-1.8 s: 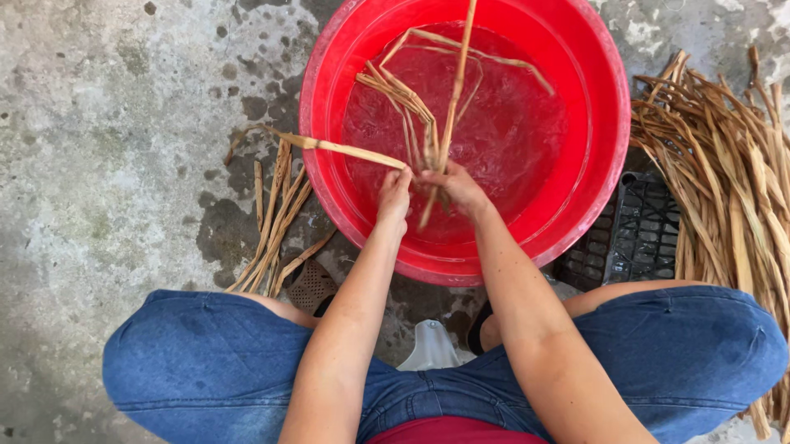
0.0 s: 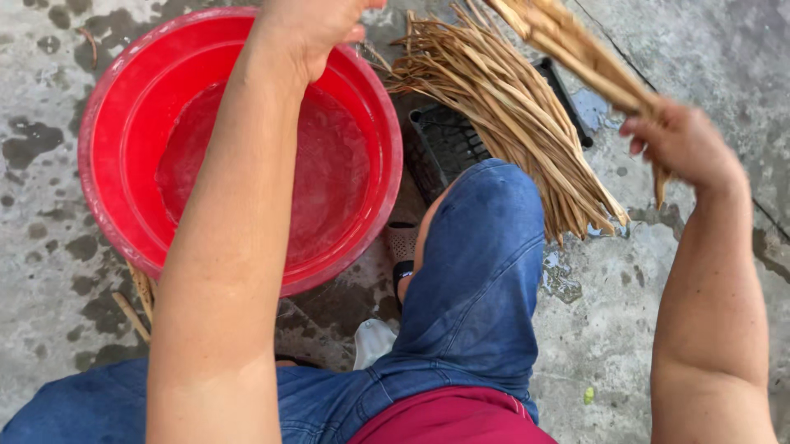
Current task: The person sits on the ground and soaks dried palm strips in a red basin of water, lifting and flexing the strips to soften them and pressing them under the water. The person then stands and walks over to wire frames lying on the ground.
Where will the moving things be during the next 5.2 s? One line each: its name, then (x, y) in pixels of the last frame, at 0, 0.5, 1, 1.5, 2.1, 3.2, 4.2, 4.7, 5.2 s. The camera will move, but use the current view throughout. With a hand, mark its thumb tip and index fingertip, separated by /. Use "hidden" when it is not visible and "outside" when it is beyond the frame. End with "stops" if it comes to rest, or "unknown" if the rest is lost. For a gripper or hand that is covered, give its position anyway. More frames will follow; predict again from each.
small bunch of dried palm strips: (580, 55) (533, 114) hidden hidden hidden hidden hidden hidden hidden
small bunch of dried palm strips: (138, 300) (138, 300) (138, 300) (135, 333) (159, 323) (245, 73) (271, 98) (267, 110) (275, 120)
left hand: outside (110, 99)/(110, 82) (35, 344)/(13, 341) (194, 338)/(144, 351) (180, 341)/(162, 345) (225, 70)/(240, 37) (275, 155)/(283, 164) (284, 177)/(297, 191) (297, 214)/(311, 222)
right hand: (630, 130)/(622, 132) (582, 193)/(601, 177) (560, 141)/(586, 128) (315, 140)/(310, 115) (290, 154)/(285, 127) (275, 151)/(275, 139) (301, 150)/(319, 121) (265, 183)/(275, 196) (258, 166)/(258, 167)

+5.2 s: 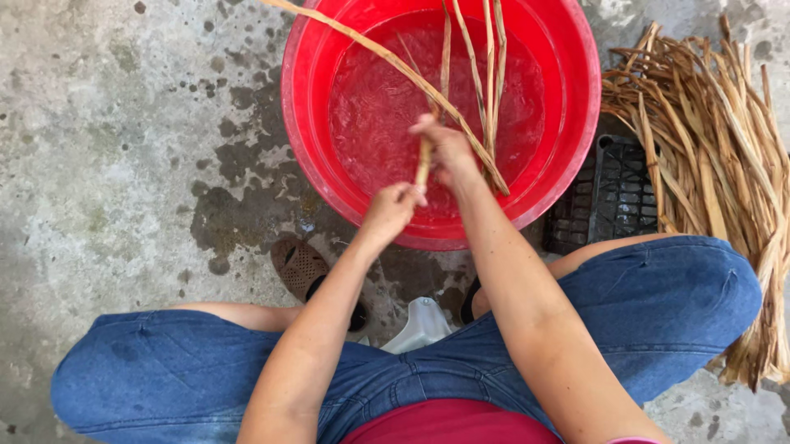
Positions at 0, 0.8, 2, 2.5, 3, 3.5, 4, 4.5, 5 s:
small bunch of dried palm strips: (457, 86) (444, 94) (433, 92) (431, 98) (402, 109) (401, 90) (437, 110) (433, 113) (417, 106)
left hand: (423, 185)/(429, 198) (294, 145)/(293, 135) (400, 181)/(409, 196) (393, 176)/(403, 194) (358, 150)/(370, 143) (395, 157)/(396, 178) (409, 179)/(421, 180) (369, 161)/(391, 175) (393, 160)/(402, 153)
right hand: (413, 121)/(413, 121) (423, 131)/(425, 134) (440, 99)/(433, 111) (421, 121)/(415, 125) (419, 159)/(426, 177) (379, 133)/(377, 144) (481, 82)/(444, 90) (527, 85)/(500, 96) (432, 133)/(424, 133)

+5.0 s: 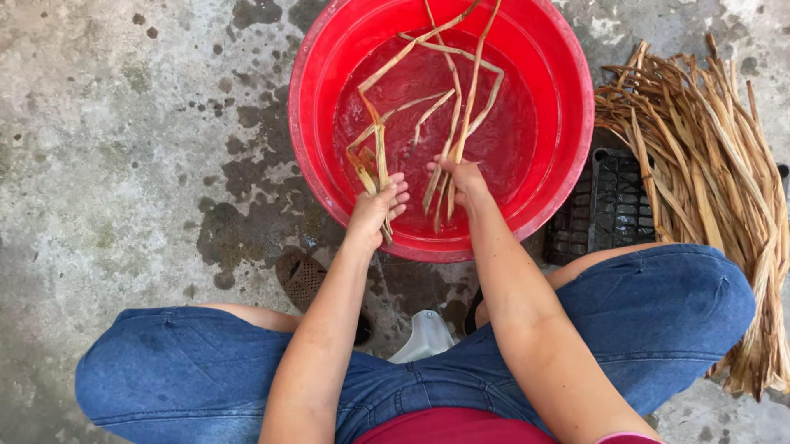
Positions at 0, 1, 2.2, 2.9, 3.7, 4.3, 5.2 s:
small bunch of dried palm strips: (420, 123) (418, 123) (450, 125) (404, 122) (607, 78) (689, 45) (761, 215)
left hand: (397, 175)/(406, 168) (417, 178)/(420, 196) (434, 188)/(431, 177) (397, 100)/(400, 108) (435, 75)/(426, 99) outside (464, 143)/(469, 120)
right hand: (434, 149)/(427, 148) (401, 150)/(397, 148) (459, 153)/(459, 149) (431, 196)/(435, 191) (621, 144)/(627, 127) outside (746, 283)/outside

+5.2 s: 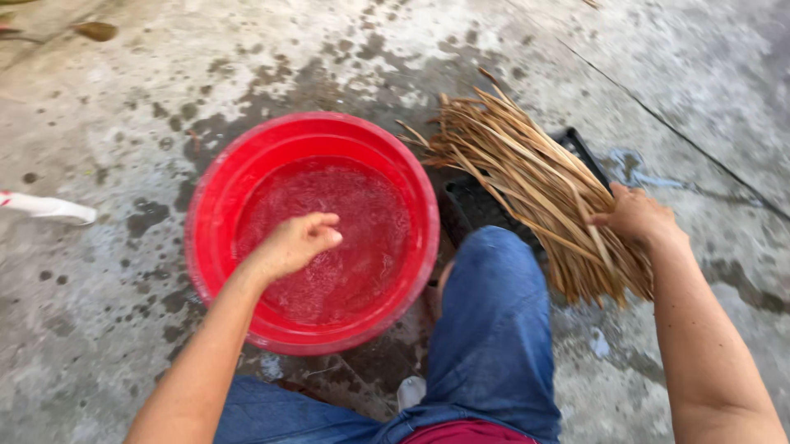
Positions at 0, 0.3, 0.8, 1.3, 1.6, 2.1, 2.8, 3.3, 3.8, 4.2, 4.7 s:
left hand: (334, 239)/(334, 220) (310, 258)/(293, 221) (283, 246)/(262, 214) (284, 247)/(259, 225) (220, 317)/(198, 303) outside unknown
right hand: (584, 220)/(609, 185) (405, 153)/(398, 116) (333, 198)/(299, 139) (338, 239)/(320, 193) (350, 205)/(325, 155) (91, 35)/outside outside outside outside outside outside

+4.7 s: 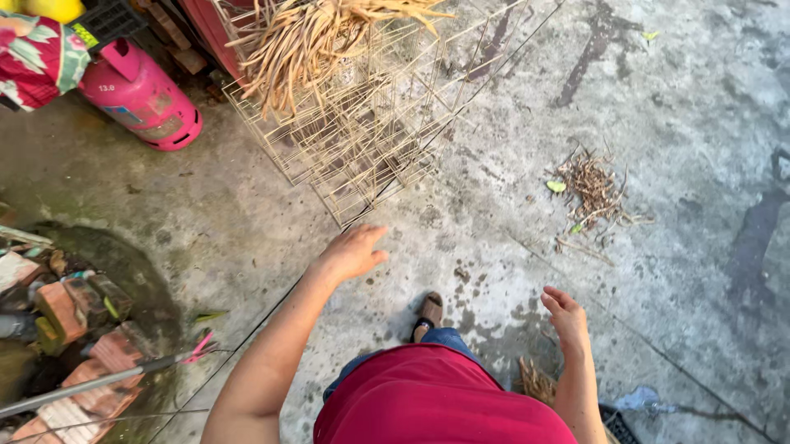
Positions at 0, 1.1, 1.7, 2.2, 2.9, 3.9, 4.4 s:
large tied bundle of dried palm strips: (315, 31) outside outside outside outside stops
rectangular wire frame: (401, 123) (401, 123) (401, 123) (401, 123) (401, 123) (444, 159) (506, 163)
left hand: (384, 255)/(383, 225) (349, 50)/outside outside outside outside (326, 71)/(305, 75) (418, 53)/(390, 44)
right hand: (544, 294)/(545, 287) (484, 91)/(481, 90) outside outside (431, 49)/(440, 29) (460, 71)/(486, 45) (550, 79)/(570, 68)

